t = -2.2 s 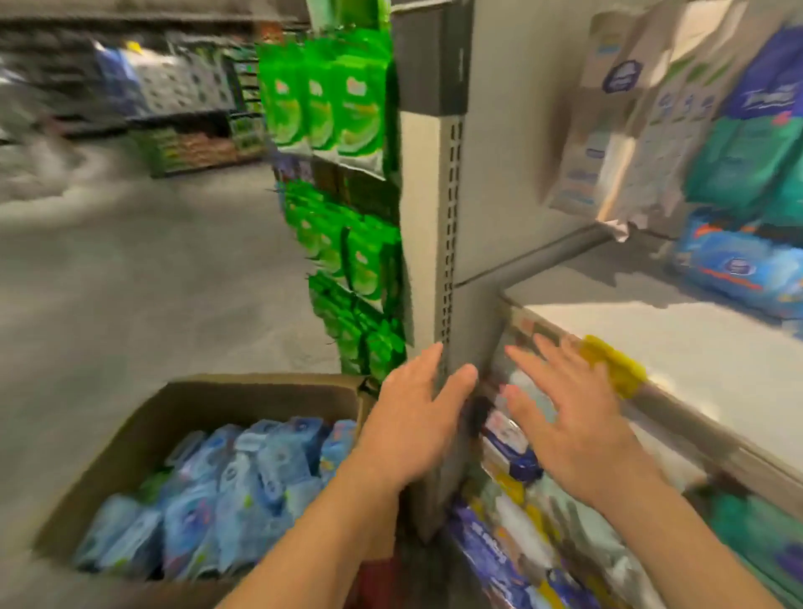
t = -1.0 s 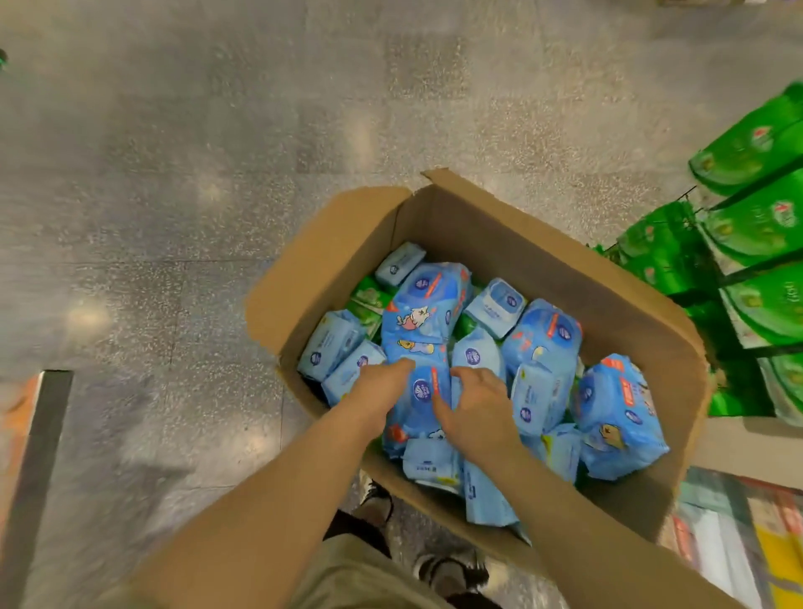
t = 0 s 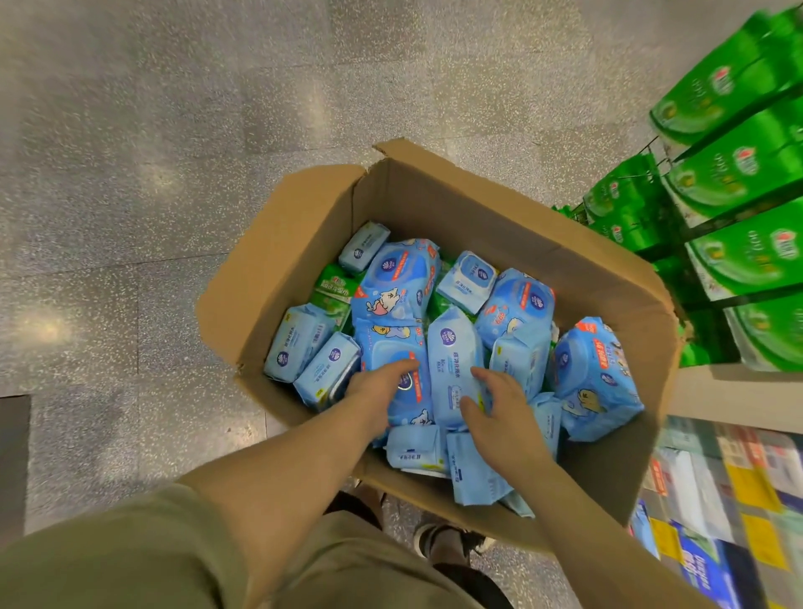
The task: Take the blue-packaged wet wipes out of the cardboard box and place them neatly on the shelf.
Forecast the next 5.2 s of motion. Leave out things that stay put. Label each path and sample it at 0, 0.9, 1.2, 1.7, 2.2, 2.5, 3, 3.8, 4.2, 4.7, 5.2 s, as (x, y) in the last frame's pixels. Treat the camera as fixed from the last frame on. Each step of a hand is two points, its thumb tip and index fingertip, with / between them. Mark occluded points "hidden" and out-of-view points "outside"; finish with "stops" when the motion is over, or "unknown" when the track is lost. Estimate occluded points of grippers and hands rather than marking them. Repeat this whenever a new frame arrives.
large blue cartoon wet wipes pack: (399, 374) (444, 317) outside hidden hidden outside outside hidden hidden hidden hidden
small light-blue wet wipes pack: (476, 471) (476, 471) (476, 471) (476, 471) (476, 471) (476, 471) (476, 471) (476, 471) (476, 471) (470, 459) (428, 349)
left hand: (425, 362)/(407, 371) (462, 342)/(445, 305) outside unknown
right hand: (465, 397)/(474, 370) (561, 319)/(537, 311) outside unknown

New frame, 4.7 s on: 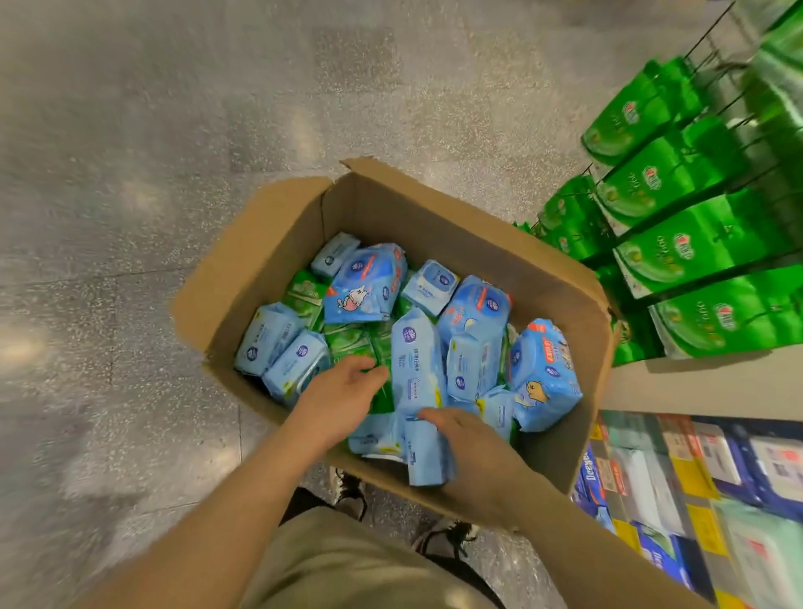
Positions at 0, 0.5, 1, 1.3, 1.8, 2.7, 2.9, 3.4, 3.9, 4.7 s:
small light-blue wet wipes pack: (429, 450) (388, 343) (318, 348) (319, 361) (373, 400) (408, 399) (506, 388) outside outside outside
small light-blue wet wipes pack: (429, 288) (429, 288) (421, 283) (424, 286) (384, 356) (419, 387) (544, 379) outside hidden hidden
small light-blue wet wipes pack: (465, 368) (465, 368) (465, 368) (465, 368) (493, 368) (582, 369) (727, 410) outside outside outside
left hand: (388, 362)/(378, 357) (371, 315)/(387, 320) (306, 315)/(310, 310) (311, 327)/(305, 310) (358, 315)/(382, 326) (411, 374)/(435, 355) (559, 342)/(546, 340) outside unknown
right hand: (429, 477)/(417, 411) (381, 368)/(408, 323) (398, 311)/(431, 256) (416, 295)/(432, 262) (386, 391)/(351, 290) (637, 340)/(557, 313) (787, 378)/(731, 338) outside unknown

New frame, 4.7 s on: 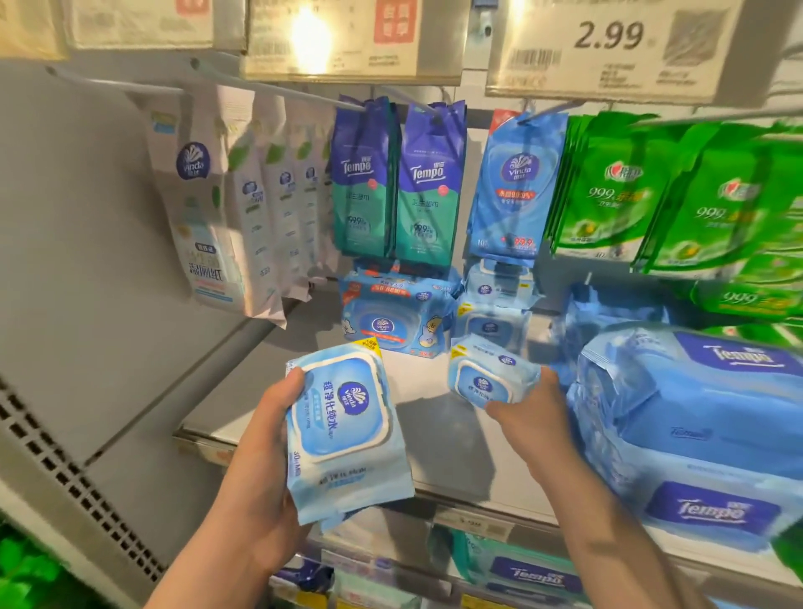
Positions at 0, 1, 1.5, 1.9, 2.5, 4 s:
small light-blue wet wipes pack: (350, 452) (389, 390) (366, 383) (395, 396) (468, 390) (476, 386)
small light-blue wet wipes pack: (345, 424) (388, 367) (484, 352) (472, 356) (481, 339) (481, 339)
small light-blue wet wipes pack: (492, 375) (478, 322) stops
left hand: (303, 372)/(357, 376) (373, 316)/(417, 347) (365, 339)/(351, 342) (394, 347)/(380, 352) (469, 410)/(449, 360) (434, 322)/(477, 336)
right hand: (483, 405)/(517, 374) (432, 311)/(428, 337) (486, 363)/(500, 318) (476, 364)/(471, 331) (474, 408)/(498, 361) (521, 342)/(519, 343)

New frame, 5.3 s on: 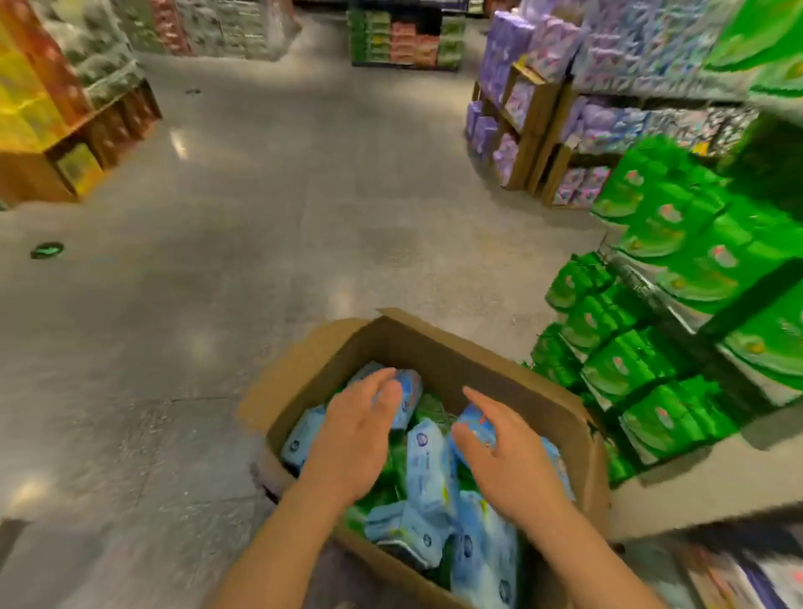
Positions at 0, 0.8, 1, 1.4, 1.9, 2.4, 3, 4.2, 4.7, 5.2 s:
small light-blue wet wipes pack: hidden (334, 484) (328, 451) (253, 456) (234, 488) (249, 470) (303, 434) outside outside outside
small light-blue wet wipes pack: (304, 436) (304, 436) (304, 436) (304, 436) (333, 437) (349, 428) (296, 427) outside outside outside
small light-blue wet wipes pack: (406, 532) (406, 532) (406, 532) (406, 532) (406, 532) (406, 532) (406, 532) outside hidden outside
left hand: (395, 382)/(398, 366) (228, 430)/(250, 425) (252, 421)/(260, 415) (246, 439)/(258, 434) (232, 465)/(242, 464) (234, 448)/(252, 445) (277, 402)/(305, 405) outside unknown
right hand: (452, 424)/(462, 386) (361, 482)/(342, 459) (334, 468)/(335, 447) (301, 408)/(302, 415) (321, 443)/(341, 439) (333, 427)/(357, 422) (347, 441)/(360, 435) outside unknown

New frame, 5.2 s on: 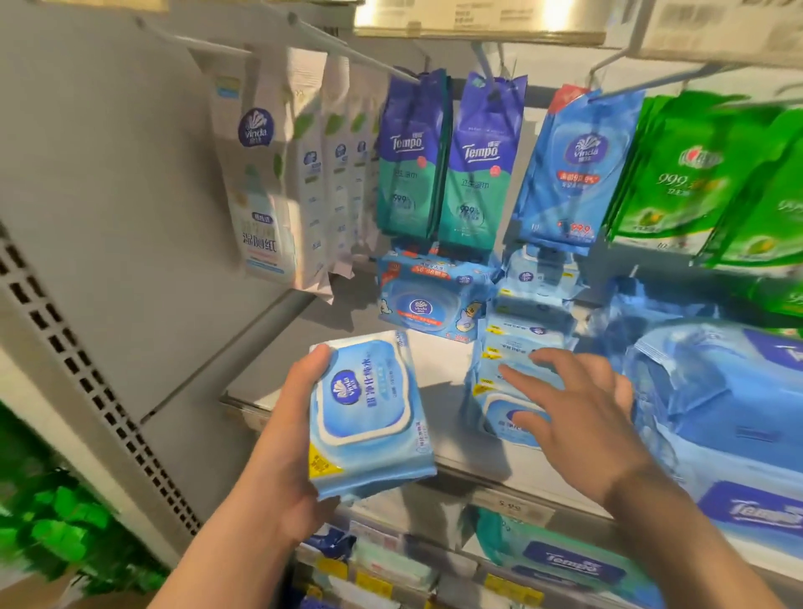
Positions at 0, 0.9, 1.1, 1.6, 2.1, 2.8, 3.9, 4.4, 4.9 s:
small light-blue wet wipes pack: (374, 429) (428, 423) (424, 423) (388, 399) (407, 396) (536, 315) (540, 289) stops
small light-blue wet wipes pack: (366, 411) (534, 365) (530, 401) (528, 421) (515, 442) (515, 449) stops
left hand: (329, 338)/(379, 355) (455, 397)/(447, 384) (465, 400)/(441, 379) (398, 371)/(393, 364) (390, 347)/(402, 351) (449, 304)/(464, 319) (474, 306)/(528, 320) (486, 315)/(543, 342) (407, 327)/(431, 321)
right hand: (515, 419)/(503, 376) (563, 365)/(545, 350) (552, 412)/(560, 368) (528, 461)/(561, 394) (511, 468)/(535, 398) (532, 295)/(560, 280) (549, 300)/(569, 304) (593, 346)/(524, 340) (556, 357)/(562, 331)

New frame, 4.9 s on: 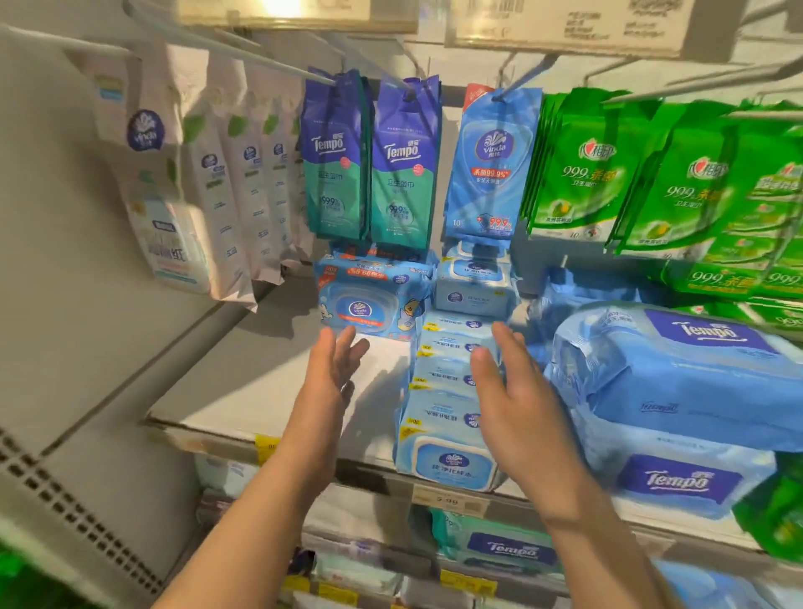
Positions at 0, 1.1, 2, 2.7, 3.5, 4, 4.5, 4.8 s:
small light-blue wet wipes pack: hidden hidden outside hidden (452, 362) (473, 304) (464, 326) (466, 329)
right hand: (478, 347)/(488, 321) outside outside outside (459, 408)/(506, 334) (483, 338)/(496, 316) (500, 299)/(499, 293) (533, 334)/(488, 325)

